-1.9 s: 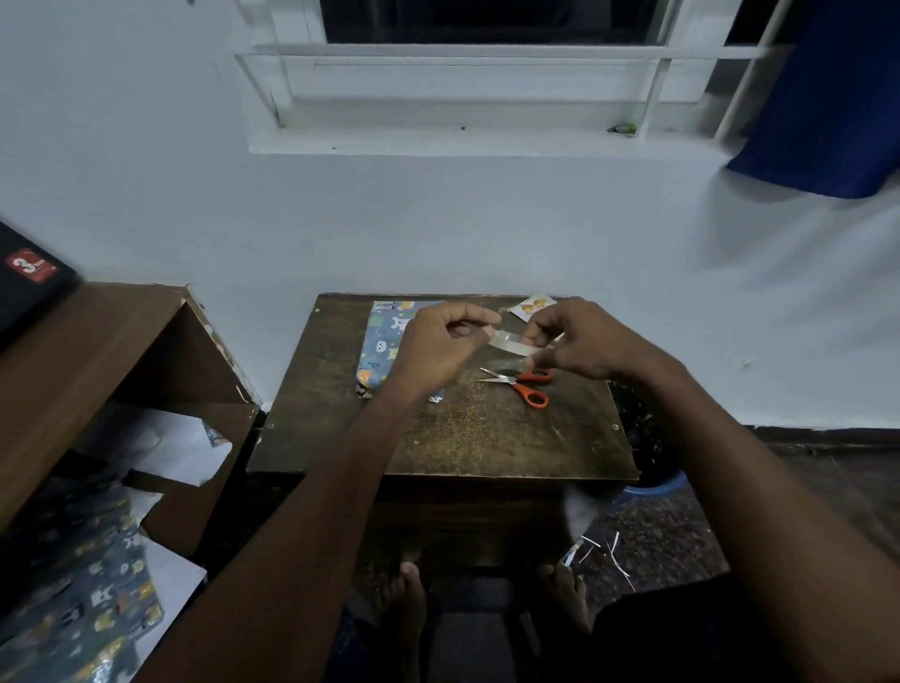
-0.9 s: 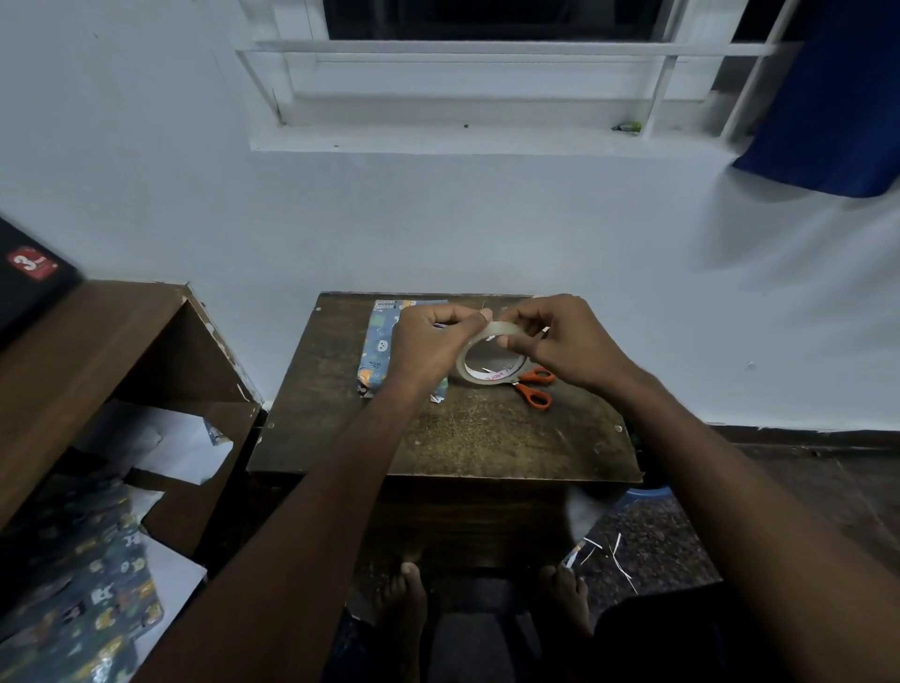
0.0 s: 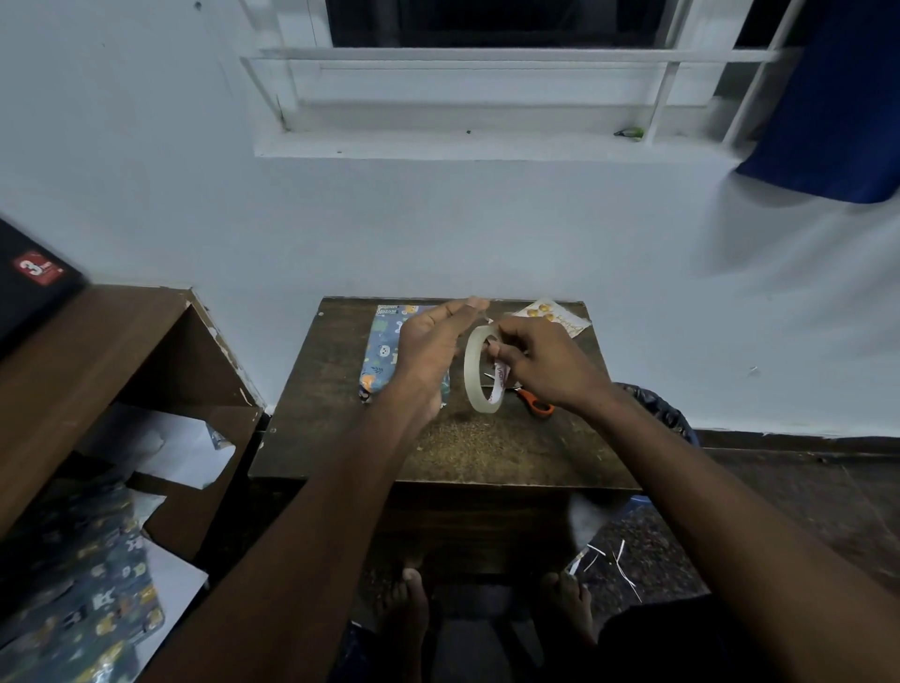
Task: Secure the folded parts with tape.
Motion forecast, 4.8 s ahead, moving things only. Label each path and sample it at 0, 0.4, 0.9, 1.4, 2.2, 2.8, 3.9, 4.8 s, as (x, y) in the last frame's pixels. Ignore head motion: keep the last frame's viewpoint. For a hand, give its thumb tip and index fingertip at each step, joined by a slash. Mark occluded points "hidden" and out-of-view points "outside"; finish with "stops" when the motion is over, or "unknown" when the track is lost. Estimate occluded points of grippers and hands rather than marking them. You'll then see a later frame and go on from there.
orange-handled scissors: (526, 394) (526, 394) (526, 394) (526, 394) (526, 394) (526, 394) (525, 391) (527, 353)
left hand: (475, 309)/(485, 311) (461, 295)/(469, 299) (487, 329)/(491, 307) (489, 314)/(491, 309) (470, 297)/(470, 296) (494, 327)/(496, 306) (454, 325)/(488, 316) (455, 336)/(492, 318)
right hand: (489, 343)/(495, 360) (478, 347)/(493, 365) (508, 341)/(512, 356) (500, 342)/(505, 355) (479, 344)/(485, 359) (499, 350)/(491, 346) (536, 389)/(537, 372) (546, 379)/(532, 350)

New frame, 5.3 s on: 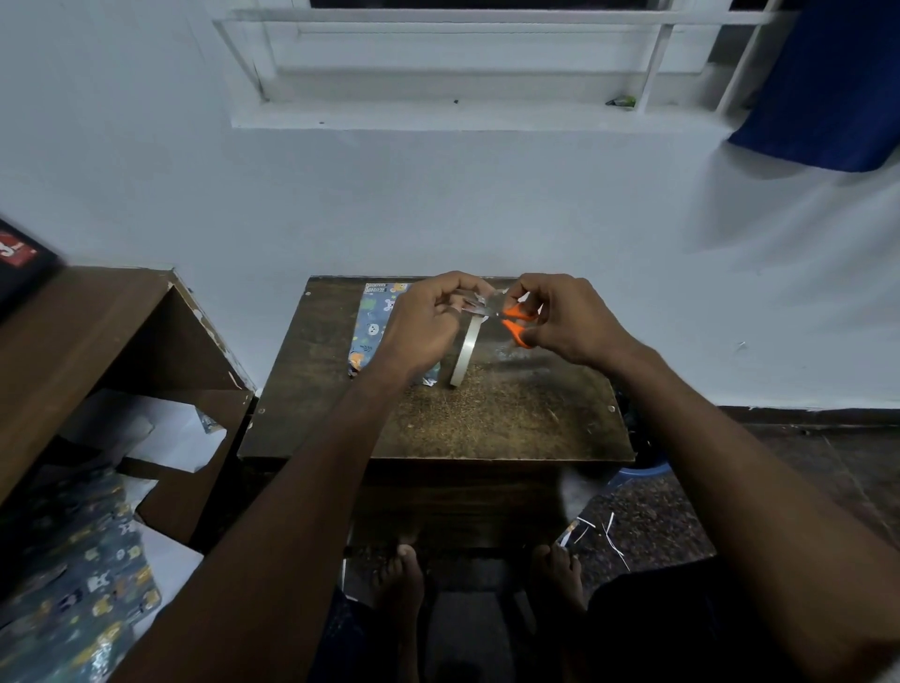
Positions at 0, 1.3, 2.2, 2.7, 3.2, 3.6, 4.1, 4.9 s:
clear tape roll: (465, 351) (463, 352) (474, 336) (481, 370) stops
orange-handled scissors: (506, 318) (501, 368) stops
gift box in blue patterned paper: (378, 328) (378, 328) (378, 328) (378, 328) (395, 329) (407, 307) (405, 298) (397, 309)
left hand: (444, 315)/(488, 297) (466, 316)/(461, 270) (469, 293)/(436, 253) (428, 328)/(405, 266) (408, 324)/(349, 282) (369, 275)/(323, 263) (411, 266)/(354, 226) (377, 276)/(407, 267)
right hand: (520, 340)/(511, 313) (502, 355)/(492, 305) (481, 323)/(473, 319) (499, 408)/(496, 387) (413, 364)/(435, 323) (431, 291)/(443, 273) (432, 274)/(468, 249) (431, 279)/(417, 255)

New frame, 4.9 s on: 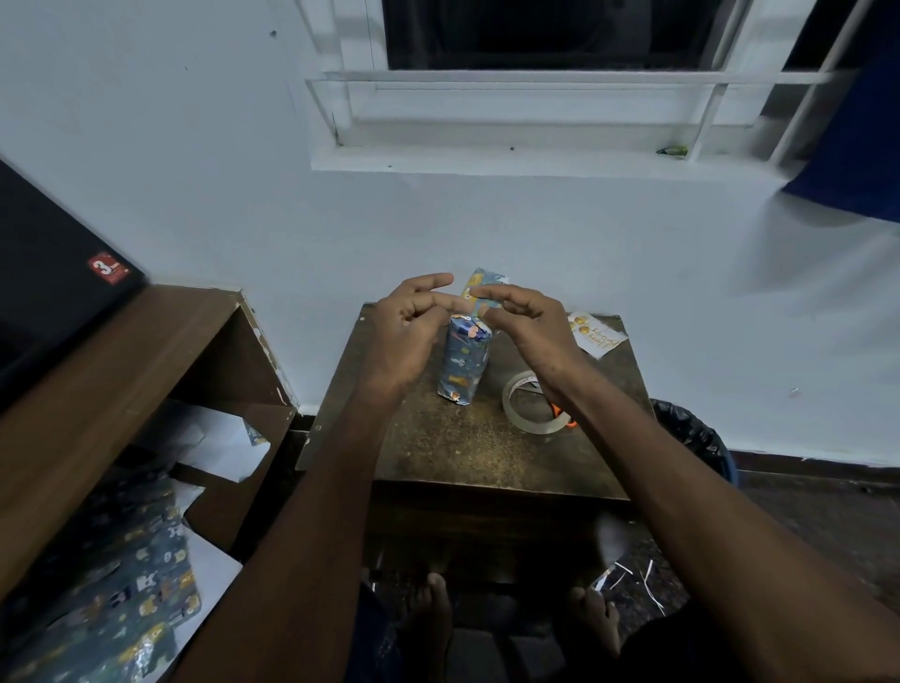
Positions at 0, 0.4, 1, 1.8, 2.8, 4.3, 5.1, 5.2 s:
gift box in blue patterned paper: (468, 342) (467, 342) (467, 340) (511, 328) (506, 325) stops
left hand: (438, 308)/(467, 302) (440, 308)/(466, 299) (447, 302)/(461, 307) (519, 373)/(451, 301) (497, 388)/(463, 285) (458, 281)/(474, 263) (445, 290)/(479, 288) (465, 294)/(479, 284)
right hand: (487, 313)/(476, 290) (471, 311)/(474, 295) (465, 321)/(471, 295) (562, 313)/(562, 313) (557, 322)/(546, 311) (530, 283)/(524, 311) (528, 295)/(540, 314) (528, 295)/(541, 313)

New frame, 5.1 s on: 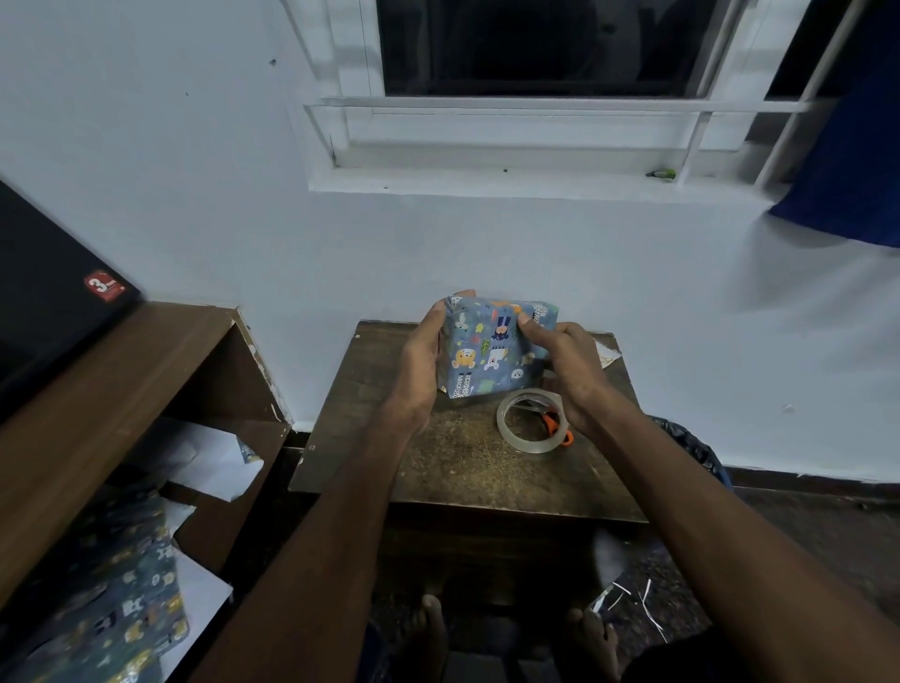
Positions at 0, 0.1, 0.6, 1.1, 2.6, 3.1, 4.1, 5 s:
gift box in blue patterned paper: (494, 346) (495, 347) (488, 359) (475, 357) (481, 346) (478, 338) (474, 338) (461, 363)
left hand: (439, 311)/(473, 308) (459, 315)/(473, 305) (450, 312)/(464, 321) (397, 297)/(464, 324) (425, 288)/(451, 330) (448, 349)/(417, 298) (451, 336)/(418, 276) (432, 355)/(434, 360)
right hand: (521, 316)/(534, 334) (521, 315)/(535, 333) (513, 327)/(529, 342) (505, 352)/(520, 345) (514, 332)/(546, 331) (515, 344)/(542, 341) (502, 344)/(534, 343) (496, 373)/(497, 337)

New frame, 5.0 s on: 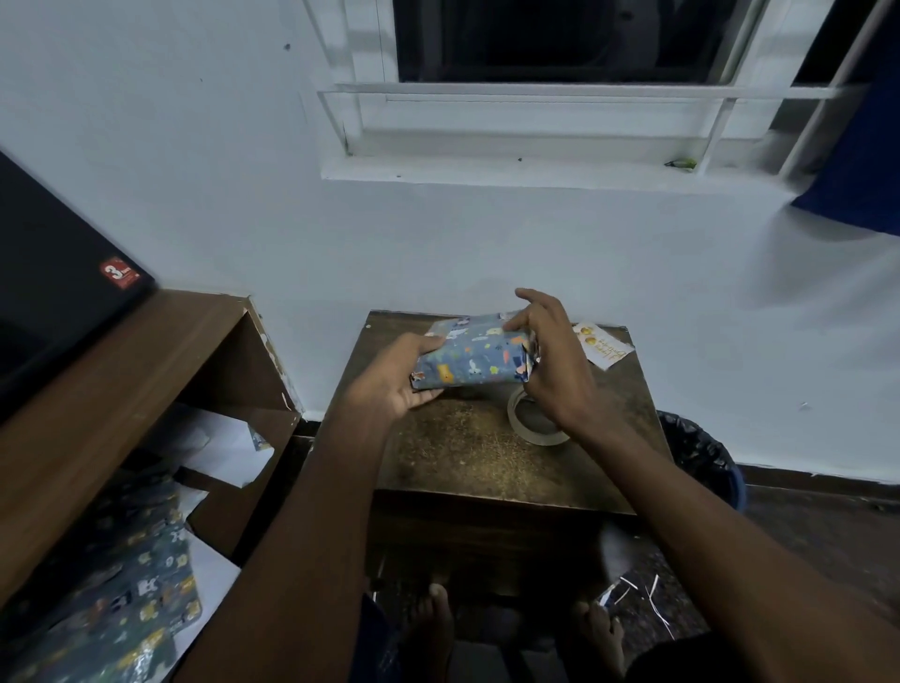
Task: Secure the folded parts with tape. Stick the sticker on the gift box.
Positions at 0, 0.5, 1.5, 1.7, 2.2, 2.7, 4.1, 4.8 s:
gift box in blue patterned paper: (472, 353) (448, 379) (455, 416) (442, 381) (451, 380) (436, 384) stops
white and gold birthday sticker: (602, 345) (602, 345) (602, 345) (602, 345) (602, 345) (602, 345) (521, 316) (442, 353)
left hand: (443, 346)/(445, 351) (429, 359)/(426, 361) (449, 371)/(384, 376) (459, 359)/(417, 327) (459, 407)/(469, 332) (500, 396)/(504, 317) (470, 338)/(441, 312) (434, 384)/(424, 334)
right hand: (507, 365)/(509, 328) (482, 369)/(484, 337) (465, 382)/(473, 353) (461, 367)/(465, 369) (486, 360)/(493, 371) (513, 344)/(517, 349) (517, 336)/(516, 339) (475, 366)/(476, 335)

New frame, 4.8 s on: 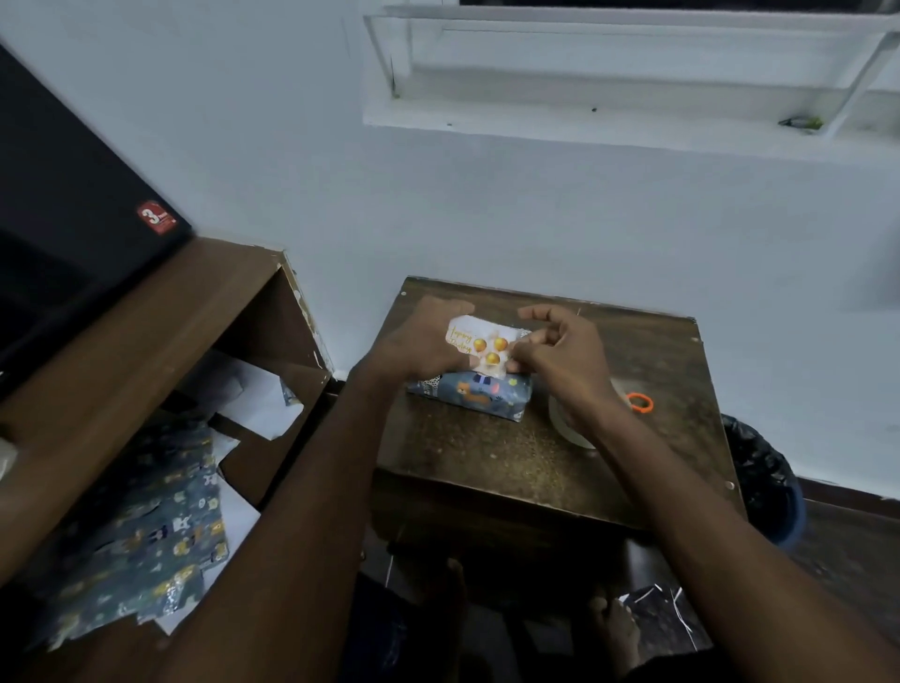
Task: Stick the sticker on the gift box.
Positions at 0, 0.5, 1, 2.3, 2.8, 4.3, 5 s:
clear tape roll: (575, 424) (575, 424) (575, 424) (602, 372) (593, 386) (568, 383) (559, 381)
white and gold birthday sticker: (487, 346) (482, 350) (483, 351) (465, 349) stops
left hand: (471, 366)/(464, 309) (478, 389)/(471, 322) (477, 385)/(468, 316) (596, 377)/(594, 348) (601, 345)/(598, 341) (582, 341)/(586, 314) (534, 349)/(583, 319)
right hand: (517, 352)/(522, 317) (487, 378)/(502, 327) (483, 379)/(502, 330) (619, 383)/(610, 371) (609, 373)/(604, 353) (611, 387)/(612, 365) (635, 409)/(644, 388)

